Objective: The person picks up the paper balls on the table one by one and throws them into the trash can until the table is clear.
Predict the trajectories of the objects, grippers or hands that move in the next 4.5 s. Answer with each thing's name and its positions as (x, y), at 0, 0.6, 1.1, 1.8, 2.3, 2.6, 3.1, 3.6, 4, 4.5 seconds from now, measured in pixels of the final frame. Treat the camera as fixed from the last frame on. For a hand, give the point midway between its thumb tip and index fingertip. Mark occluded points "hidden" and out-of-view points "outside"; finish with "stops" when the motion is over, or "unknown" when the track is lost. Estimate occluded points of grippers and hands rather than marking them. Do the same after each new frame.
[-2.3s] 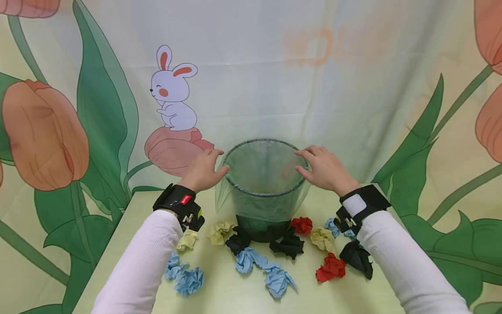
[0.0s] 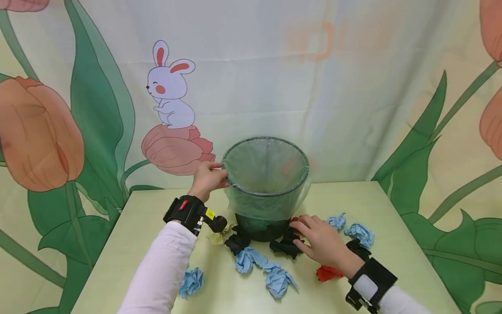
light blue crumpled paper ball: (278, 282) (278, 282) (278, 282) (274, 283) (276, 280) (276, 278) (276, 272) (274, 266) (272, 257) (267, 247)
right hand: (282, 225) (271, 254) (265, 273) (263, 273) (265, 270) (266, 268) (265, 262) (264, 256) (261, 248) (258, 240)

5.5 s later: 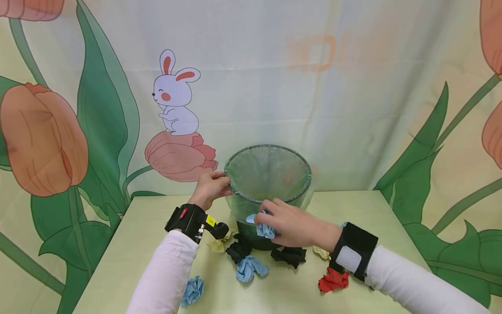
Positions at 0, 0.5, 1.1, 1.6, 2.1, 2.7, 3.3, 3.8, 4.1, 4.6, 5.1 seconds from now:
light blue crumpled paper ball: (265, 228) (269, 202) (272, 181) (276, 171) (277, 164) (277, 165) hidden hidden hidden hidden hidden
right hand: (257, 222) (259, 199) (261, 181) (264, 173) (267, 166) (266, 167) (266, 165) (267, 172) (268, 179) (267, 189) (268, 208)

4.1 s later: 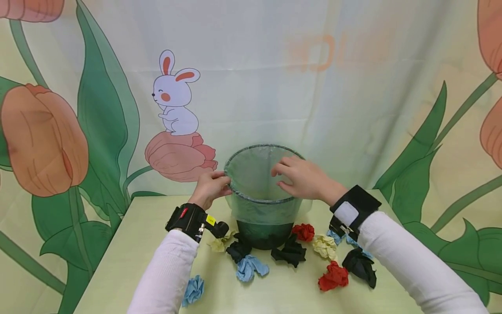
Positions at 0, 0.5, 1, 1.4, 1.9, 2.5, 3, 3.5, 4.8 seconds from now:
right hand: (268, 178) (267, 189) (268, 207) (270, 227) (275, 235) (277, 238) (275, 240) (275, 243) (277, 249)

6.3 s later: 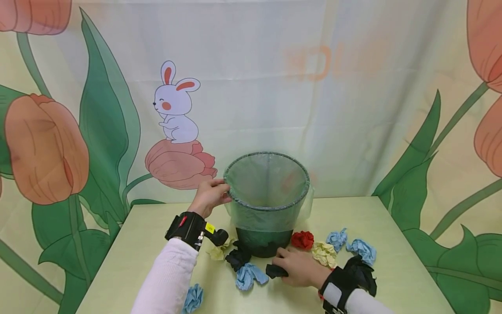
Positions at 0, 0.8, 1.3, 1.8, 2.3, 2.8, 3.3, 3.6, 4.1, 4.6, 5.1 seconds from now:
black crumpled paper ball: (277, 270) (267, 267) (263, 255) (262, 243) (261, 232) (260, 214) (262, 193) (265, 183) (269, 172) (274, 168) (274, 172)
right hand: (269, 259) (260, 255) (256, 244) (256, 234) (254, 225) (254, 209) (256, 192) (259, 183) (261, 175) (265, 171) (265, 173)

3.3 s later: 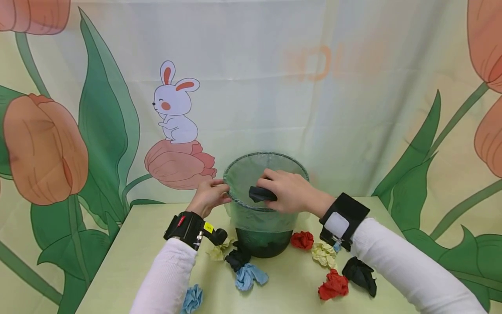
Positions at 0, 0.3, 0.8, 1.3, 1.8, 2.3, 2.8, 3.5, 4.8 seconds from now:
black crumpled paper ball: (262, 194) (265, 183) (269, 173) (274, 169) (274, 172) (266, 195) hidden hidden hidden
right hand: (255, 193) (258, 184) (260, 176) (265, 171) (264, 173) (264, 173) (267, 172) (291, 177) (303, 225)

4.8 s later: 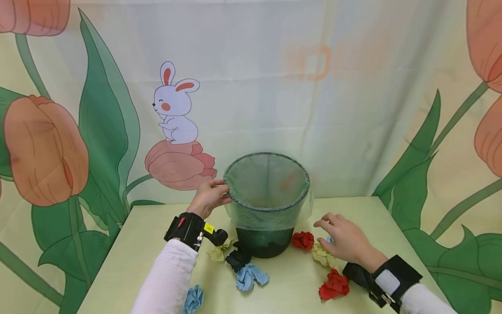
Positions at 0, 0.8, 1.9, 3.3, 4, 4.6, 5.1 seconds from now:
red crumpled paper ball: (334, 285) (334, 285) (324, 288) (323, 278) (324, 253) (327, 235) (328, 221)
right hand: (304, 225) (307, 264) (302, 275) (304, 264) (307, 242) (311, 227) (312, 214)

